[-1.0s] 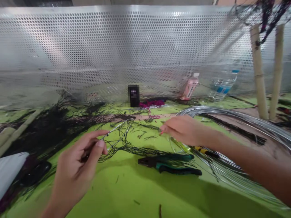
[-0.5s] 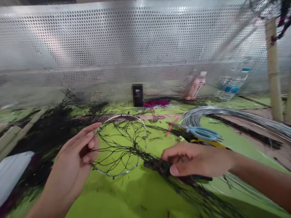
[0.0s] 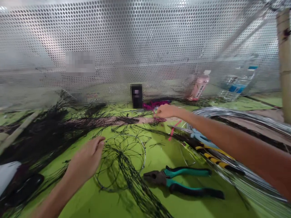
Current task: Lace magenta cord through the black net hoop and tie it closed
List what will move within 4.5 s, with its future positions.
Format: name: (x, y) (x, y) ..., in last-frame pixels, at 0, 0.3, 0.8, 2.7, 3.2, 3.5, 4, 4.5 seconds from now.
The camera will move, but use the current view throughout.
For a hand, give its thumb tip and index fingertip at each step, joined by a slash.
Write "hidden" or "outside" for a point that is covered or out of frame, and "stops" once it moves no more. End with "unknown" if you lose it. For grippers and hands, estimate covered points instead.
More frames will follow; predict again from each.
tangled magenta cord: (153, 105) (147, 103) (157, 103) hidden (122, 115) hidden hidden (124, 129)
left hand: (106, 140)/(106, 140) (113, 132)/(113, 126) (149, 87)/(152, 86) unknown
right hand: (156, 116)/(157, 113) (148, 110)/(150, 110) (157, 76)/(159, 78) (167, 110)/(164, 106) (129, 116)/(130, 114) (169, 93)/(167, 97) (163, 99)/(156, 73) (165, 97)/(158, 91)

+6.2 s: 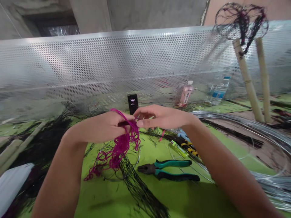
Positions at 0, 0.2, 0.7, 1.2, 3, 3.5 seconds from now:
tangled magenta cord: (121, 145) (120, 147) (177, 124) (130, 122) (119, 124) (128, 135)
left hand: (128, 129)/(131, 137) (129, 130)/(133, 136) (76, 103)/(80, 100) (64, 107)/(57, 112) (93, 88)/(94, 93) (120, 81)/(117, 72)
right hand: (136, 127)/(135, 126) (139, 126)/(145, 130) (211, 60)/(208, 73) (216, 58)/(209, 72) (181, 75)/(185, 87) (138, 136)/(131, 116)

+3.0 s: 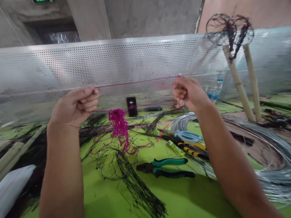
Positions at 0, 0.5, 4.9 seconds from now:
tangled magenta cord: (118, 124) (126, 134) (116, 101)
left hand: (95, 92)/(96, 96) (119, 86)/(116, 79) (72, 153)/(74, 140)
right hand: (173, 80)/(178, 90) (136, 136)/(129, 117) (151, 55)/(148, 80)

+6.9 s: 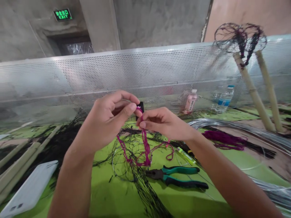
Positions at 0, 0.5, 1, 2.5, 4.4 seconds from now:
tangled magenta cord: (145, 148) (155, 135) (168, 131) (161, 143) (151, 152)
left hand: (136, 105)/(138, 105) (134, 118)/(134, 115) (104, 103)/(105, 104) (103, 97)/(106, 102) (99, 97)/(110, 85)
right hand: (139, 126)/(142, 129) (159, 109)/(160, 117) (195, 82)/(197, 89) (179, 102)/(180, 105) unknown

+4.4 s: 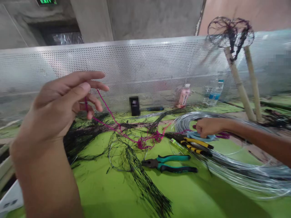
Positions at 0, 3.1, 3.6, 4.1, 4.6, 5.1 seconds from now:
tangled magenta cord: (145, 140) hidden hidden hidden (138, 135) (135, 132)
light blue scissors: (196, 135) (148, 141) (147, 144) (149, 142) (151, 139) (153, 136)

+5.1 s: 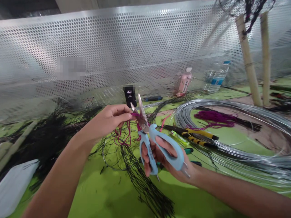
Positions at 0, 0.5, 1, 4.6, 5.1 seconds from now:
tangled magenta cord: (127, 130) (127, 130) (127, 130) (95, 142) (103, 156)
light blue scissors: (149, 137) (149, 137) (150, 136) (112, 112) (142, 103)
left hand: (133, 116)/(133, 120) (134, 117)/(134, 122) (132, 116)/(132, 120) (38, 12)/(40, 11) unknown
right hand: (153, 141)/(147, 157) (153, 140)/(148, 156) (156, 139)/(149, 157) (96, 127)/(104, 122) (138, 116)/(143, 121)

